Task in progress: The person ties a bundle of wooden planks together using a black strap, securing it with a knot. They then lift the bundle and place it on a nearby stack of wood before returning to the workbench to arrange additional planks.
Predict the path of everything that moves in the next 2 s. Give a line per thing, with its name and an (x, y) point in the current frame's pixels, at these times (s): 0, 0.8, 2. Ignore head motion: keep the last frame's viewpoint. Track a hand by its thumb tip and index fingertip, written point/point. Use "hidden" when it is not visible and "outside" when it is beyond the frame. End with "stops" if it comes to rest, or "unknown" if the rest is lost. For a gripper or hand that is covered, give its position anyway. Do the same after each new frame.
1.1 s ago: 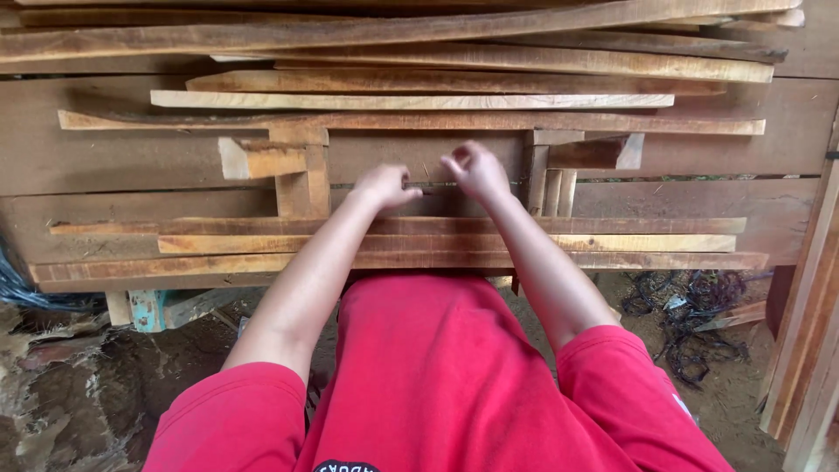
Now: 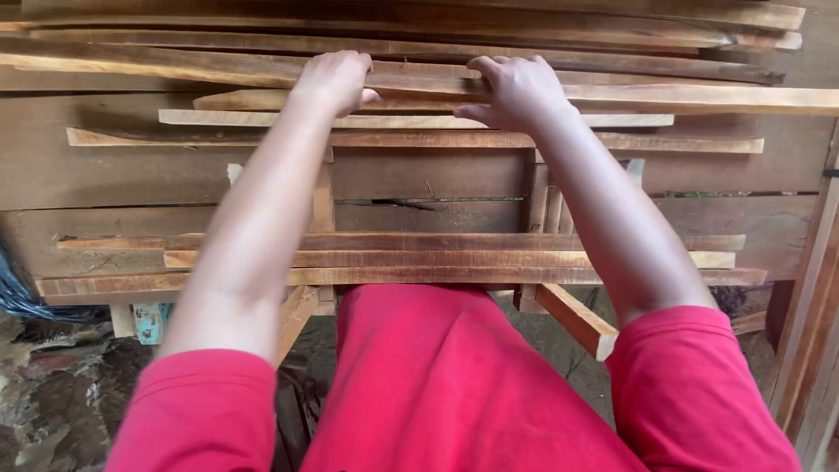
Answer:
long wooden plank: (419, 84) (411, 213) (397, 242)
left hand: (376, 101)/(355, 79) (384, 232)/(371, 216) (388, 287)/(378, 226)
right hand: (454, 113)/(479, 65) (450, 241)/(457, 211) (416, 255)/(429, 237)

